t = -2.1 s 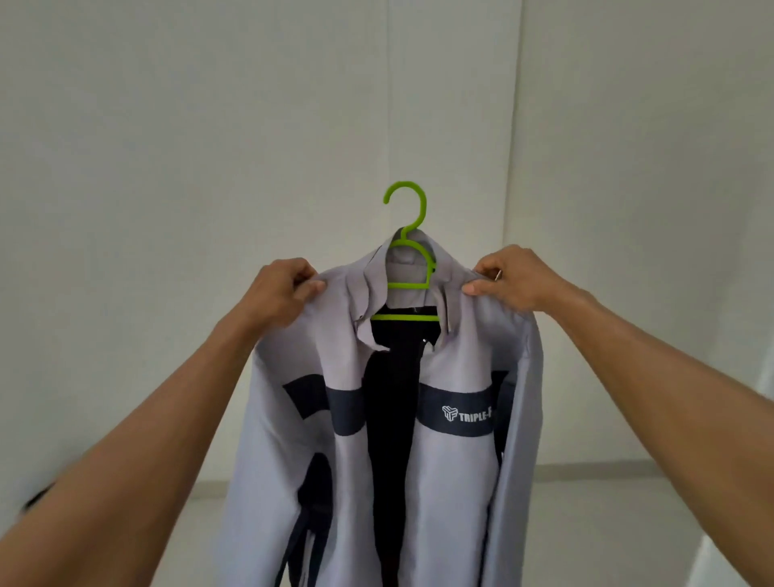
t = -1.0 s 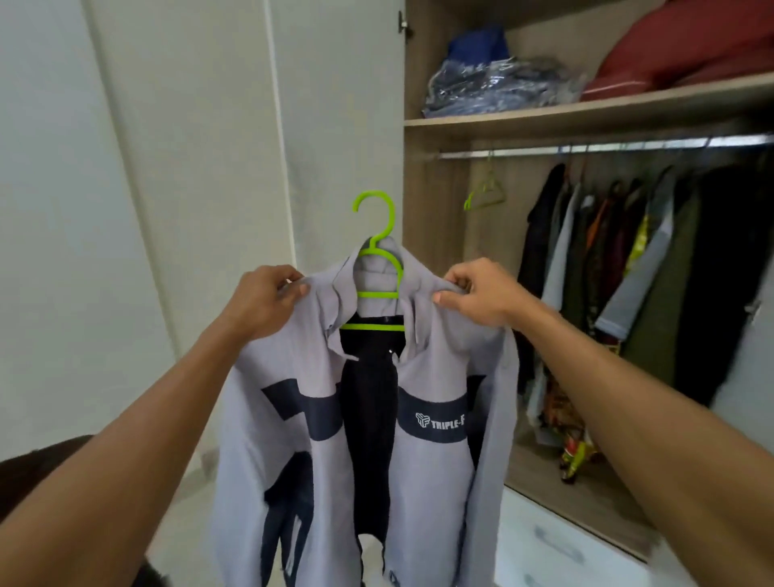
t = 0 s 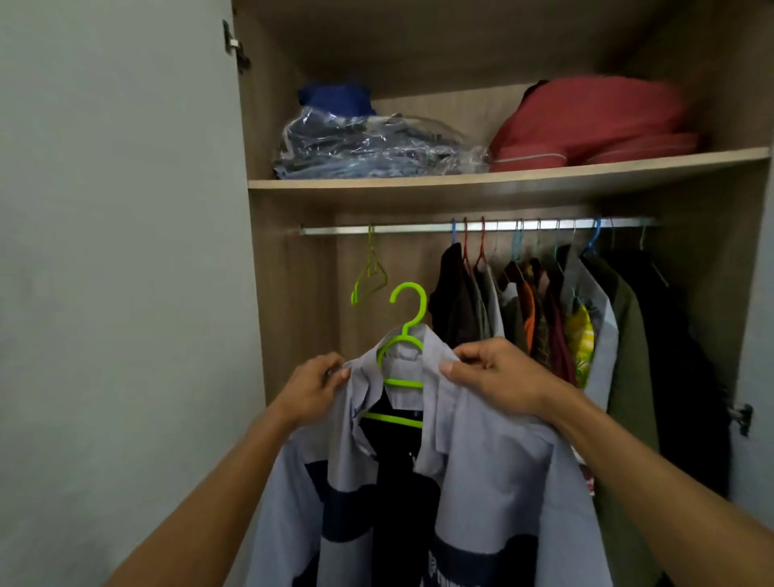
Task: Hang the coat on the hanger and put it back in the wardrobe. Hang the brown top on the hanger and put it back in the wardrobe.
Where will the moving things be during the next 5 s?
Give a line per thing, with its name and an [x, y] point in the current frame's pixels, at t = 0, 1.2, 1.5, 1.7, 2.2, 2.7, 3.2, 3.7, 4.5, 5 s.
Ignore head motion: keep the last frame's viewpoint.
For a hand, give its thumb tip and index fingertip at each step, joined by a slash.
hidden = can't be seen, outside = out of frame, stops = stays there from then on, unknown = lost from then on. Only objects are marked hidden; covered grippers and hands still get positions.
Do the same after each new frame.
grey jacket with navy stripe: [417, 484] [402, 306] [386, 302] [385, 307] [382, 313] [382, 313] [382, 313] [382, 313] [382, 313] hidden
green plastic hanger: [403, 357] [410, 238] [406, 229] [407, 236] [408, 236] [408, 236] [408, 236] [408, 236] [408, 236] hidden
green plastic hanger: [370, 274] [370, 274] [370, 274] [370, 274] [370, 274] [376, 274] [379, 268] [386, 286] [336, 437] hidden
left hand: [347, 370]/[337, 384] [353, 230]/[347, 217] [351, 227]/[348, 213] [352, 227]/[349, 214] [352, 228]/[349, 213] [352, 227]/[348, 212] [352, 228]/[348, 212] [360, 237]/[351, 237] [313, 417]/[268, 470] unknown
right hand: [443, 366]/[475, 382] [408, 247]/[416, 245] [401, 254]/[406, 244] [401, 266]/[406, 258] [360, 250]/[374, 247] [361, 272]/[372, 262] [366, 268]/[369, 262] [393, 283]/[391, 269] [361, 411]/[382, 427] unknown

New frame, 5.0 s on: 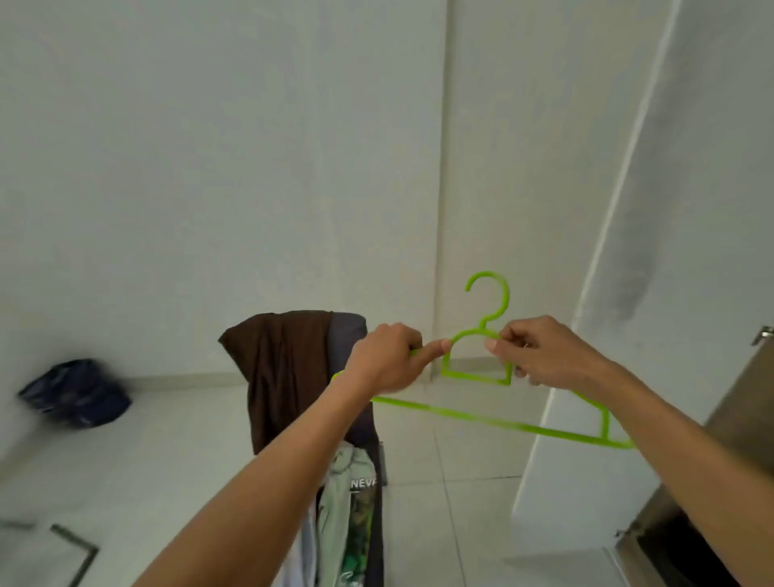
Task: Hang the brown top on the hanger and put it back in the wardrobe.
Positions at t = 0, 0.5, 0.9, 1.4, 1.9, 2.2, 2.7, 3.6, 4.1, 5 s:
green plastic hanger: [479, 369] [252, 406] [275, 353] [300, 311] [312, 323] [314, 320] [296, 285] [211, 317] [227, 265] [272, 268]
brown long-sleeved top: [284, 369] [284, 369] [284, 369] [284, 369] [290, 362] [286, 350] [266, 317] [126, 314] [148, 314] [212, 308]
left hand: [451, 343]/[400, 364] [221, 395]/[179, 425] [247, 343]/[230, 369] [269, 299]/[262, 314] [269, 316]/[258, 330] [256, 310]/[256, 313] [237, 279]/[238, 281] [107, 225]/[100, 219] [159, 249]/[165, 266] [207, 227]/[202, 225]
right hand: [484, 343]/[501, 361] [240, 360]/[258, 382] [259, 316]/[278, 332] [294, 289]/[306, 295] [305, 308]/[315, 308] [303, 303]/[313, 300] [291, 262]/[295, 264] [184, 290]/[193, 279] [207, 225]/[208, 219] [239, 228]/[257, 226]

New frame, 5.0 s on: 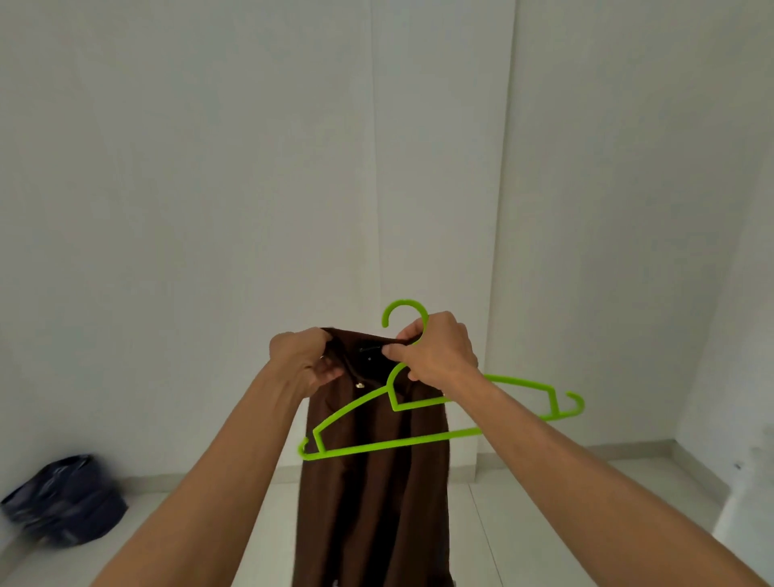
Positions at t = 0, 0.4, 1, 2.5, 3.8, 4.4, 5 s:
green plastic hanger: [421, 397] [400, 413] [434, 374] [326, 326] [284, 329] [285, 342] [289, 336]
brown long-sleeved top: [375, 466] [340, 477] [312, 486] [321, 426] [323, 431] [315, 438] [312, 441]
left hand: [335, 343]/[331, 340] [308, 343]/[318, 333] [281, 334]/[289, 337] [321, 281]/[313, 294] [253, 306]/[259, 323] [265, 299]/[263, 308] [289, 282]/[292, 296]
right hand: [381, 347]/[400, 344] [354, 359]/[383, 353] [416, 323]/[430, 329] [356, 265]/[364, 264] [379, 299]/[379, 303] [352, 299]/[362, 313] [365, 324]/[362, 319]

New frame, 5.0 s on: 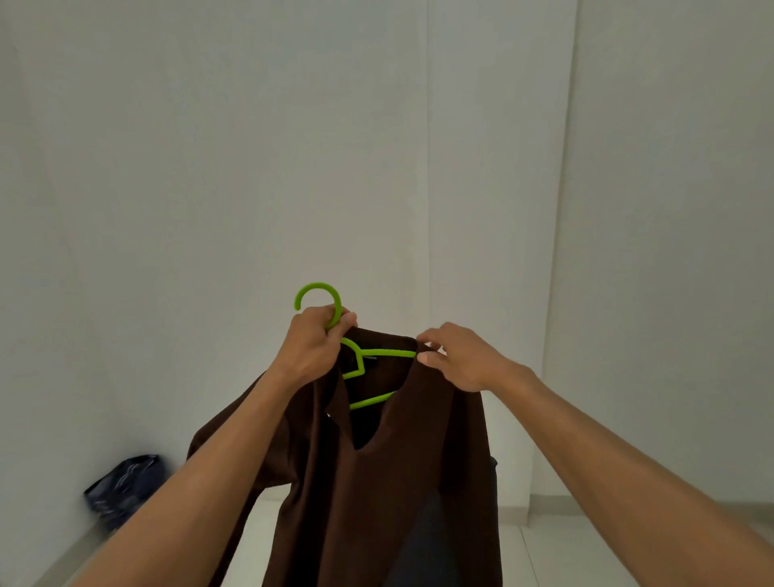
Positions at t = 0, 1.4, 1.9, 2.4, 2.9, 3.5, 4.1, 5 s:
green plastic hanger: [347, 363] [446, 334] [427, 336] [430, 325] [430, 319] [414, 332] [368, 326] [363, 323]
brown long-sleeved top: [369, 472] [433, 461] [436, 463] [431, 459] [428, 455] [419, 452] [386, 454] [378, 448]
left hand: [349, 311]/[351, 324] [378, 327]/[370, 348] [380, 334]/[384, 338] [339, 334]/[321, 360] [312, 379]/[295, 362] [373, 316]/[365, 307] [381, 281]/[371, 304] [376, 278]/[366, 296]
right hand: [421, 354]/[417, 349] [442, 244]/[438, 247] [413, 246]/[409, 255] [420, 230]/[416, 240] [419, 226]/[415, 234] [404, 242]/[396, 253] [449, 345]/[459, 336] [430, 333]/[426, 322]

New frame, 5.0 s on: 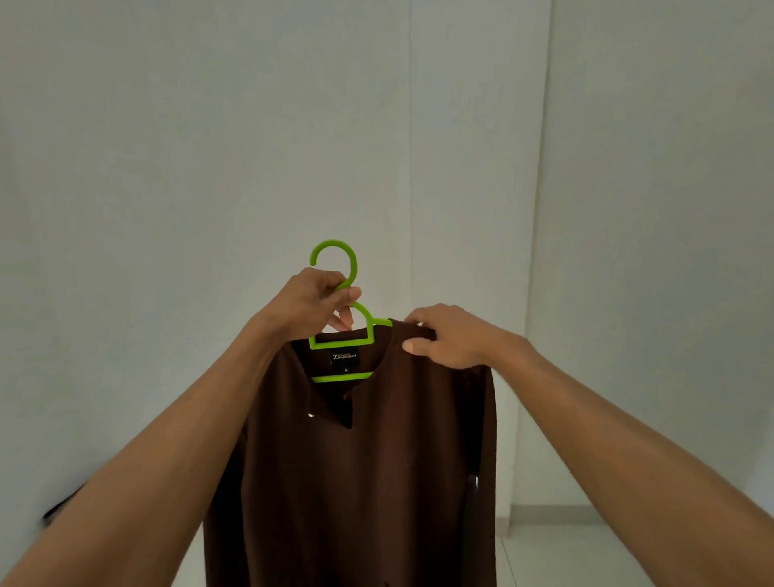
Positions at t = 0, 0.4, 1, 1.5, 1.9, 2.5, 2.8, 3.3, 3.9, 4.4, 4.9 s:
green plastic hanger: [342, 334] [359, 322] [448, 306] [522, 332] [748, 412] outside hidden outside outside outside outside
brown long-sleeved top: [357, 460] [365, 455] [441, 440] [486, 485] outside outside hidden outside outside outside outside
left hand: [356, 289]/[346, 308] [320, 299]/[316, 316] [365, 312]/[365, 325] [434, 325]/[436, 329] [593, 375]/[607, 380] outside outside outside outside outside outside
right hand: [409, 344]/[406, 334] [422, 325]/[428, 335] [514, 315]/[512, 319] [614, 356]/[621, 367] outside unknown

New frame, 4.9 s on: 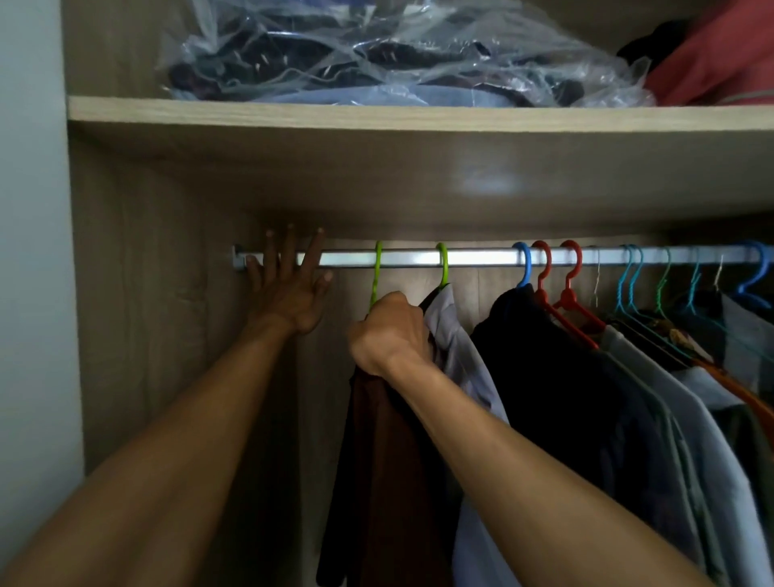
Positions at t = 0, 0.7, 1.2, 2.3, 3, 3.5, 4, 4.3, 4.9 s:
brown long-sleeved top: [389, 478] [369, 508] outside outside outside hidden hidden hidden hidden
white wardrobe door with sticker: [36, 278] [36, 278] [36, 278] hidden hidden hidden [532, 405] [460, 346] [426, 349]
left hand: [327, 271]/[316, 229] [329, 278]/[315, 231] [327, 346]/[304, 295] unknown
right hand: [360, 327]/[375, 316] [343, 350]/[361, 329] [389, 397]/[398, 352] unknown

